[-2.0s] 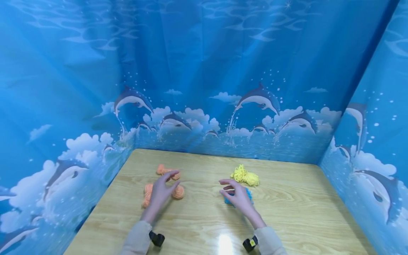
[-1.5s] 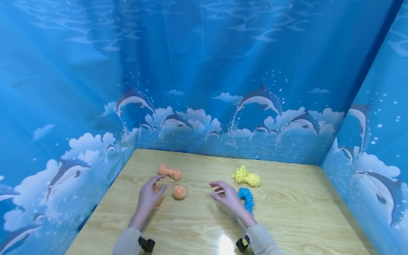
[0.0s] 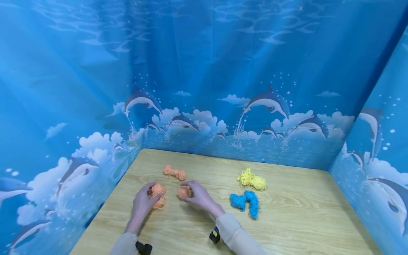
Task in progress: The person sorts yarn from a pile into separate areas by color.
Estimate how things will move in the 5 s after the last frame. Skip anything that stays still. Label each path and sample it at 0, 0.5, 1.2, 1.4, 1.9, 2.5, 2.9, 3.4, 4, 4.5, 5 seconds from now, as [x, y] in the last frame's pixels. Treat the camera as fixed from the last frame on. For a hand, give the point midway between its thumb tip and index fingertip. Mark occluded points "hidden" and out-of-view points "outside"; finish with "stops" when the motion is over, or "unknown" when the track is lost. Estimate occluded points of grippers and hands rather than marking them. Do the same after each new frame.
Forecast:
round orange yarn ball: [184, 193] [184, 193] [185, 193] [185, 193] [186, 194] [190, 193] [196, 194] [207, 194] [223, 198] [232, 205] [241, 212]
right hand: [180, 192] [180, 194] [180, 195] [180, 195] [181, 195] [186, 194] [191, 194] [203, 194] [219, 198] [229, 205] [238, 213]

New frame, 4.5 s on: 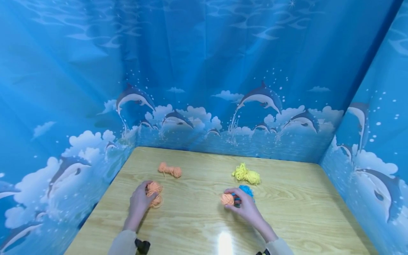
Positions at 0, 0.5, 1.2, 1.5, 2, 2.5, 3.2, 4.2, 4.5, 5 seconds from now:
round orange yarn ball: [228, 200] [237, 206] [243, 216] [244, 219] stops
thick orange yarn skein: [154, 194] [154, 194] [155, 194] [162, 193] [176, 192] [184, 191] [195, 196] [220, 209] [227, 214] [228, 218]
left hand: [153, 188] [153, 187] [154, 187] [161, 186] [175, 184] [183, 183] [195, 188] [222, 202] [229, 208] [230, 210]
right hand: [224, 200] [233, 208] [240, 218] [241, 220] stops

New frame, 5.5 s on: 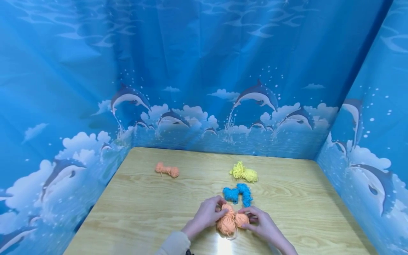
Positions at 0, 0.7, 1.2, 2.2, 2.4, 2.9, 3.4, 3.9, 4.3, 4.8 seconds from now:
left hand: [227, 208] [218, 197] [212, 189] [184, 172] [180, 171] [168, 168] [163, 169] [162, 169] [166, 169] [170, 172]

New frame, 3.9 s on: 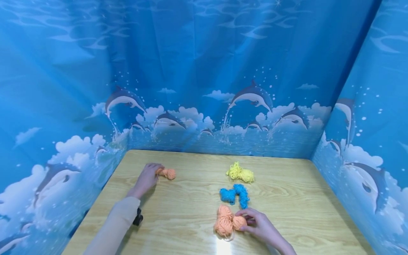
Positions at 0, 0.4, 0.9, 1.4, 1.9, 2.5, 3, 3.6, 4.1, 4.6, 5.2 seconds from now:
slim orange yarn skein: [164, 172] [165, 172] [165, 173] [166, 171] [165, 169] [170, 171] [173, 173] [178, 178] [183, 184] [189, 190] [197, 201]
left hand: [158, 172] [162, 171] [166, 174] [168, 171] [167, 169] [172, 170] [174, 170] [180, 176] [185, 181] [191, 187] [200, 196]

